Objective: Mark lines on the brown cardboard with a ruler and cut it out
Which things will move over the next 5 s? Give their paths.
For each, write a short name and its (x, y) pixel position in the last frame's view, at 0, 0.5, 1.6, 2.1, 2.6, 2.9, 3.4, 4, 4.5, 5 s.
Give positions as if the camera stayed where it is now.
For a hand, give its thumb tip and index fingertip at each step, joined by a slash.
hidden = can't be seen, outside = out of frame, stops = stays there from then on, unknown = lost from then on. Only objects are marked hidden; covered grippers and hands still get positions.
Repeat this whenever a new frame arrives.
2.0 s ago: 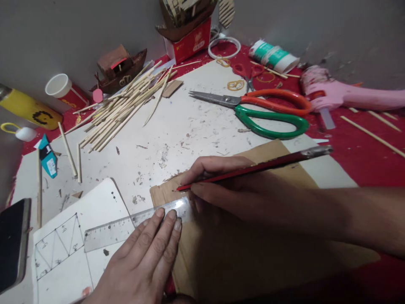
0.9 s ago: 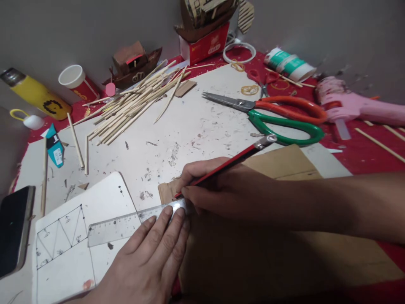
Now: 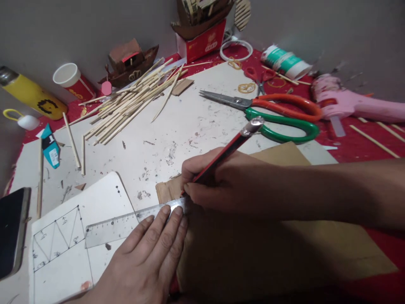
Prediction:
red pencil: (220, 159) (230, 150) (250, 144) (255, 169) (240, 183) (235, 177) (259, 173) (319, 206) (310, 197) (304, 181)
clear plastic ruler: (137, 223) (137, 222) (137, 223) (130, 224) (131, 228) (117, 226) (148, 242) (155, 226) stops
large brown cardboard sheet: (266, 234) (266, 234) (266, 234) (266, 234) (272, 249) (275, 249) (269, 243) stops
left hand: (198, 294)/(187, 226) (197, 298)/(186, 226) (193, 292)/(185, 226) (156, 230)/(157, 206) (150, 228)/(151, 206) (127, 236)/(127, 212) (180, 245)/(184, 223) (172, 246)/(186, 216) (186, 257)/(188, 227) (200, 281)/(186, 228)
right hand: (195, 190)/(206, 200) (204, 185)/(217, 195) (204, 181)/(208, 197) (217, 163)/(205, 147) (214, 184)/(203, 170) (208, 182)/(197, 166) (224, 160)/(198, 145) (228, 189)/(194, 170) (224, 187)/(202, 181) (219, 189)/(203, 189)

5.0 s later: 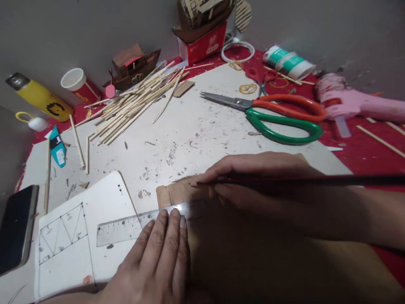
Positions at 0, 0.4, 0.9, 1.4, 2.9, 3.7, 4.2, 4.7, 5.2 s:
red pencil: (297, 181) (249, 173) (219, 176) (214, 178) (227, 170) (315, 157) (262, 186) (323, 175) hidden
clear plastic ruler: (152, 223) (148, 225) (147, 224) (147, 222) (146, 222) (147, 223) (141, 227) (126, 169) hidden
large brown cardboard sheet: (269, 243) (269, 243) (269, 243) (269, 243) (269, 243) (269, 243) (270, 250) (277, 270) hidden
left hand: (197, 279)/(185, 227) (198, 279)/(184, 229) (192, 278)/(182, 227) (194, 279)/(182, 226) (191, 274)/(182, 227) (193, 276)/(181, 227) (190, 258)/(169, 220) (124, 170)/(119, 163) unknown
right hand: (216, 188)/(200, 188) (190, 196)/(184, 208) (179, 203)/(172, 212) (176, 202)/(170, 212) (191, 198)/(199, 209) (212, 167)/(202, 172) (220, 194)/(204, 174) unknown

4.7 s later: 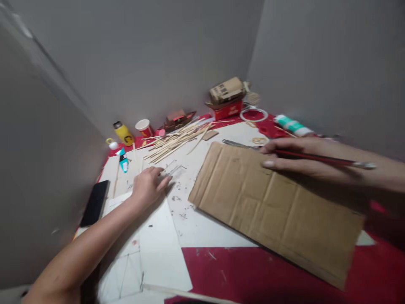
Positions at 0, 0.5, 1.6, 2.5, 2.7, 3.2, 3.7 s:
red pencil: (301, 203) hidden outside (217, 194) stops
large brown cardboard sheet: (261, 240) (269, 253) (152, 191) (141, 195) (151, 198) (171, 232) (175, 240)
left hand: (169, 177)/(165, 173) (198, 215)/(201, 207) (133, 184)/(140, 176) (130, 186)/(136, 178) (136, 188)/(143, 181) (157, 204)/(158, 189) (140, 201)/(154, 189)

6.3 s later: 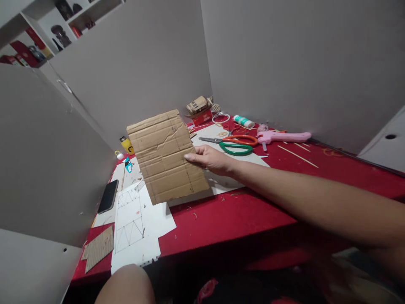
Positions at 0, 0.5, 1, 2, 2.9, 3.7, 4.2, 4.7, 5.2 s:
red pencil: (189, 167) (189, 167) (189, 167) (192, 166) (197, 154) (199, 157) (202, 155) (207, 154) (209, 149)
clear plastic ruler: (139, 186) hidden hidden hidden hidden (154, 171) (153, 171) (164, 151) (182, 168)
large brown cardboard sheet: (168, 156) (170, 156) (150, 157) (136, 162) (178, 183) (207, 199) (201, 193) (204, 193) (202, 188)
right hand: (183, 158)/(192, 163) (183, 156)/(187, 161) (187, 144)/(192, 152) (196, 163)/(195, 167) (190, 161)/(194, 165) (192, 171)/(198, 167) (196, 167)/(194, 160) (201, 164)/(199, 160) (194, 154)/(198, 159)

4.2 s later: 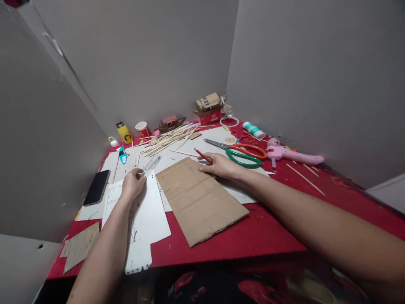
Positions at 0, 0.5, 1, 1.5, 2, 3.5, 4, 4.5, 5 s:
red pencil: (206, 158) (210, 157) (215, 153) (221, 151) (225, 143) (218, 135) (222, 131) (213, 160) (224, 162)
clear plastic ruler: (150, 167) (170, 151) (187, 174) (189, 173) (190, 172) (192, 154) (188, 157) (185, 169) (193, 160)
left hand: (145, 171)/(142, 168) (156, 164)/(157, 161) (178, 178)/(181, 175) (171, 185)/(173, 178) (175, 187)/(175, 182) (176, 172)/(177, 174) (168, 166)/(169, 168) (168, 169)/(168, 173) (163, 168)/(163, 167)
right hand: (198, 171)/(196, 163) (204, 168)/(202, 164) (201, 158)/(203, 163) (206, 160)/(209, 162) (206, 149)/(212, 155) (200, 139)/(203, 146) (205, 138)/(206, 138) (207, 165)/(199, 158) (210, 169)/(215, 169)

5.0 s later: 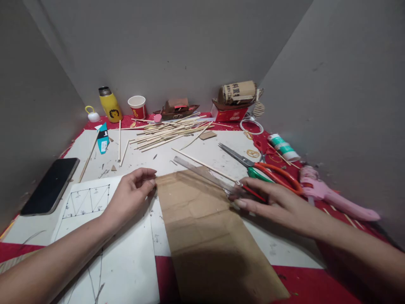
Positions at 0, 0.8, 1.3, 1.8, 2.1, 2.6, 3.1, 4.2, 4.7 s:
red pencil: (253, 193) (241, 187) (247, 186) (255, 184) (257, 186) (261, 183) stops
clear plastic ruler: (204, 175) (195, 181) (204, 177) (205, 175) stops
large brown cardboard sheet: (212, 241) (200, 238) (207, 227) (207, 224) (205, 223) (204, 222) (207, 219) (205, 220) (205, 226)
left hand: (159, 179)/(158, 175) (165, 176)/(158, 169) (181, 180)/(178, 175) (183, 190)/(183, 167) (184, 191)/(186, 168) (184, 173)/(185, 167) (183, 174)/(181, 168) (183, 172)/(182, 172) (177, 168)/(180, 171)
right hand: (233, 200)/(235, 197) (227, 191)/(223, 181) (235, 187)/(228, 176) (243, 184)/(236, 172) (246, 186)/(238, 172) (250, 182)/(239, 170) (250, 178)/(238, 164) (251, 178)/(237, 165) (252, 181)/(239, 167)

